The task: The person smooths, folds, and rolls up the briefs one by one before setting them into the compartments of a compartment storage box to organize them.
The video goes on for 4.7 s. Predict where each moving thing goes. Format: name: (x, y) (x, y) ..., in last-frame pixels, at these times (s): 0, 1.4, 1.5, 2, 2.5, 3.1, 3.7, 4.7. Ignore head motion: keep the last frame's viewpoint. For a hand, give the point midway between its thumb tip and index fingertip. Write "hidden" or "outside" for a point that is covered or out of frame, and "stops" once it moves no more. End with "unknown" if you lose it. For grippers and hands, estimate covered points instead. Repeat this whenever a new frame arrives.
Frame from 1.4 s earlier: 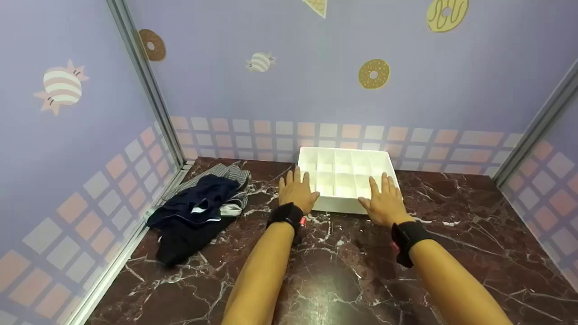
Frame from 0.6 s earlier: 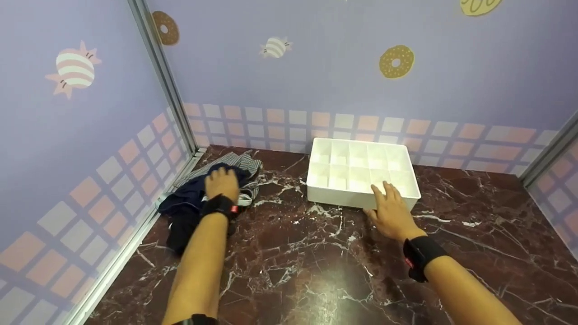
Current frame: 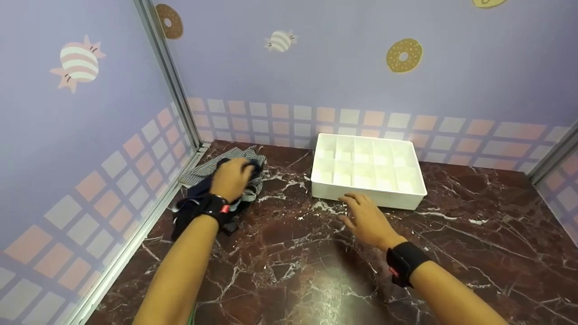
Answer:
navy blue briefs: (219, 183) (319, 240) (320, 241) (331, 251) (339, 234) (338, 231) (349, 231) (346, 254)
left hand: (251, 165) (273, 240) (271, 238) (268, 257) (285, 202) (306, 226) (310, 213) (323, 269)
right hand: (336, 203) (376, 251) (380, 253) (375, 246) (387, 216) (370, 239) (389, 249) (343, 219)

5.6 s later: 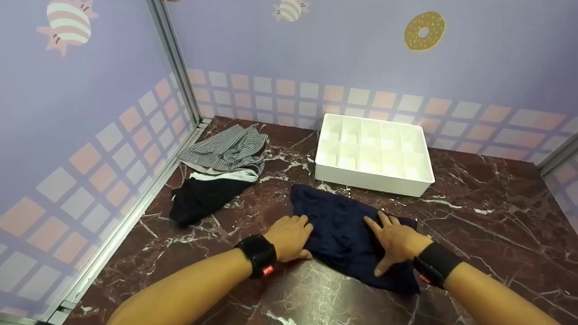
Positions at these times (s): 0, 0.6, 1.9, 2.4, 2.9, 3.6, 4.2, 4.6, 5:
navy blue briefs: (350, 237) (360, 241) (351, 249) (349, 249) (346, 249) (340, 242) (340, 243) (340, 243) (345, 246)
left hand: (306, 239) (292, 232) unknown
right hand: (366, 238) (387, 241) (307, 197) unknown

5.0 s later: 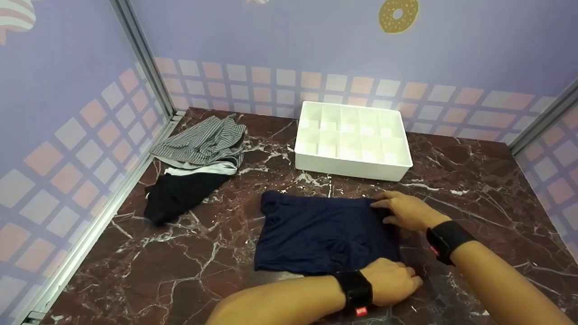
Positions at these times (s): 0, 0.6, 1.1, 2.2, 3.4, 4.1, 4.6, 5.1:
navy blue briefs: (328, 235) (335, 235) (336, 234) (321, 239) (340, 233) (352, 235) (356, 249) (351, 245)
left hand: (407, 283) (288, 187) (276, 181) (256, 250) (304, 226) (382, 277) (329, 265) (310, 258)
right hand: (373, 209) (378, 199) (381, 204) (269, 190) (320, 163) (380, 193) (325, 206) (340, 198)

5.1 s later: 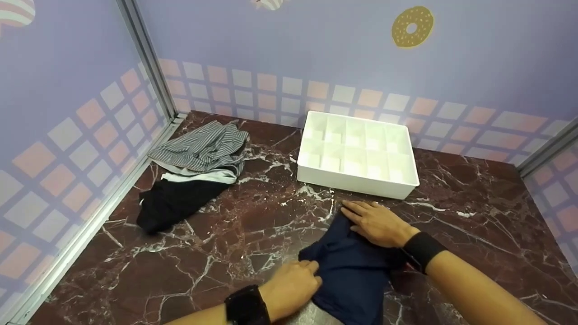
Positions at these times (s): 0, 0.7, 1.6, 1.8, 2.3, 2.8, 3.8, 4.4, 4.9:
navy blue briefs: (353, 266) (348, 261) (349, 259) (345, 255) (343, 254) (350, 261) (343, 265) (332, 250) (329, 248)
left hand: (310, 279) (335, 311) (350, 310) (357, 309) (370, 307) (329, 276) (304, 269) (297, 234) (300, 243)
right hand: (343, 215) (351, 225) (378, 234) (371, 222) (362, 216) (342, 208) (349, 216) (363, 225) (355, 238)

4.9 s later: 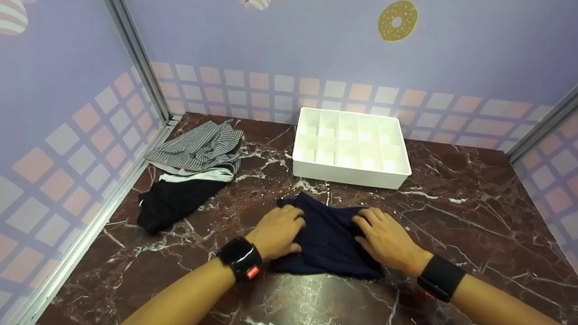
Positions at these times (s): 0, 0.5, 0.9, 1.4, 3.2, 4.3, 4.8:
navy blue briefs: (327, 238) (322, 238) (323, 240) (329, 231) (326, 215) (329, 218) (328, 233)
left hand: (298, 235) (284, 260) (283, 255) (292, 213) (291, 233) (298, 232) (318, 272)
right hand: (351, 227) (357, 266) (364, 261) (365, 226) (342, 215) (356, 204) (336, 196)

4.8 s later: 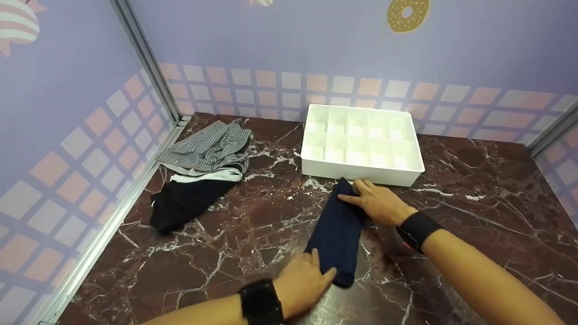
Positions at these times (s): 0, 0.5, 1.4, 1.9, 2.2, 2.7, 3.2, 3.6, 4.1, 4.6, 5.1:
navy blue briefs: (338, 233) (341, 234) (336, 224) (336, 224) (335, 217) (335, 217) (333, 212) (334, 210) (331, 213) (336, 215) (337, 217)
left hand: (328, 272) (338, 268) (329, 256) (331, 255) (332, 244) (329, 249) (330, 232) (327, 236) (328, 231) (327, 240) (334, 230)
right hand: (346, 194) (344, 203) (346, 262) (346, 250) (346, 251) (343, 245) (347, 240) (343, 238) (342, 234) (337, 236) (339, 237)

